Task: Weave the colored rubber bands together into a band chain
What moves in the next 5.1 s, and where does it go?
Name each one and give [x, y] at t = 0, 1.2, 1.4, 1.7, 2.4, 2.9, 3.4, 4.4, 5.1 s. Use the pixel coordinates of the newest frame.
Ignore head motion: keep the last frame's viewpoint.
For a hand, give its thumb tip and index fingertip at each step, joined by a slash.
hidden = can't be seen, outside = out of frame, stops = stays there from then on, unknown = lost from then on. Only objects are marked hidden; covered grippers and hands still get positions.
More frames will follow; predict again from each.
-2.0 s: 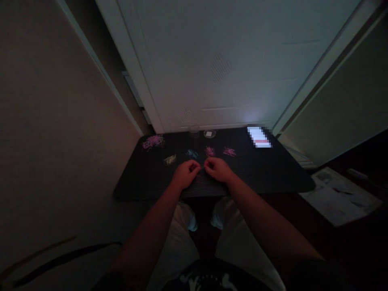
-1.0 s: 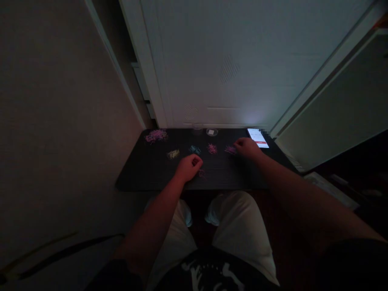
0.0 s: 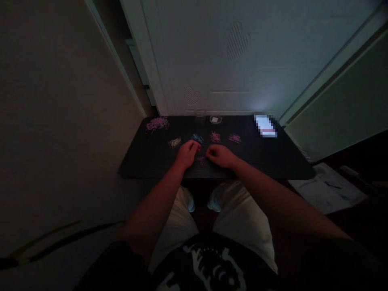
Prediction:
left hand: [197, 144]/[200, 148] [204, 154]/[205, 152] [204, 154]/[205, 152] [204, 154]/[205, 152] [205, 155]/[207, 153] [204, 154]/[205, 155] stops

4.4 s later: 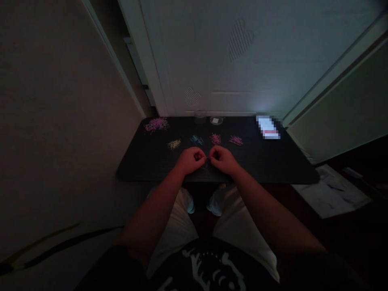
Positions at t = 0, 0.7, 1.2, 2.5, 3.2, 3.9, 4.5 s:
left hand: [204, 159]/[204, 159] [204, 158]/[203, 158] [203, 157]/[203, 157] [191, 144]/[197, 148] [194, 166]/[198, 160] [196, 156]/[197, 156] [193, 156]/[195, 155]

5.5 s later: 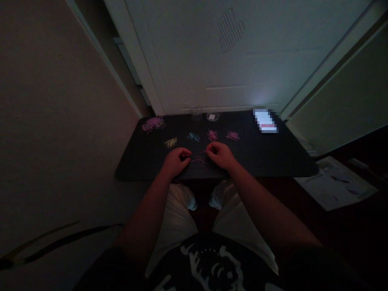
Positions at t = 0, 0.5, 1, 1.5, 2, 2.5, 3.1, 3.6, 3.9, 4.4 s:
left hand: [189, 159]/[190, 155] [195, 154]/[197, 152] [201, 156]/[200, 152] [200, 157]/[201, 157] [199, 156]/[199, 156] [198, 155]/[198, 155] [188, 149]/[189, 150] [193, 153]/[194, 153] [194, 154]/[195, 154] [198, 157]/[199, 154]
right hand: [206, 152]/[207, 153] [206, 153]/[206, 154] [206, 154]/[205, 154] [205, 155]/[204, 156] [205, 155]/[205, 156] [215, 145]/[215, 140] [214, 148]/[209, 145] [206, 157]/[204, 158] [206, 155]/[205, 157] [206, 154]/[205, 154]

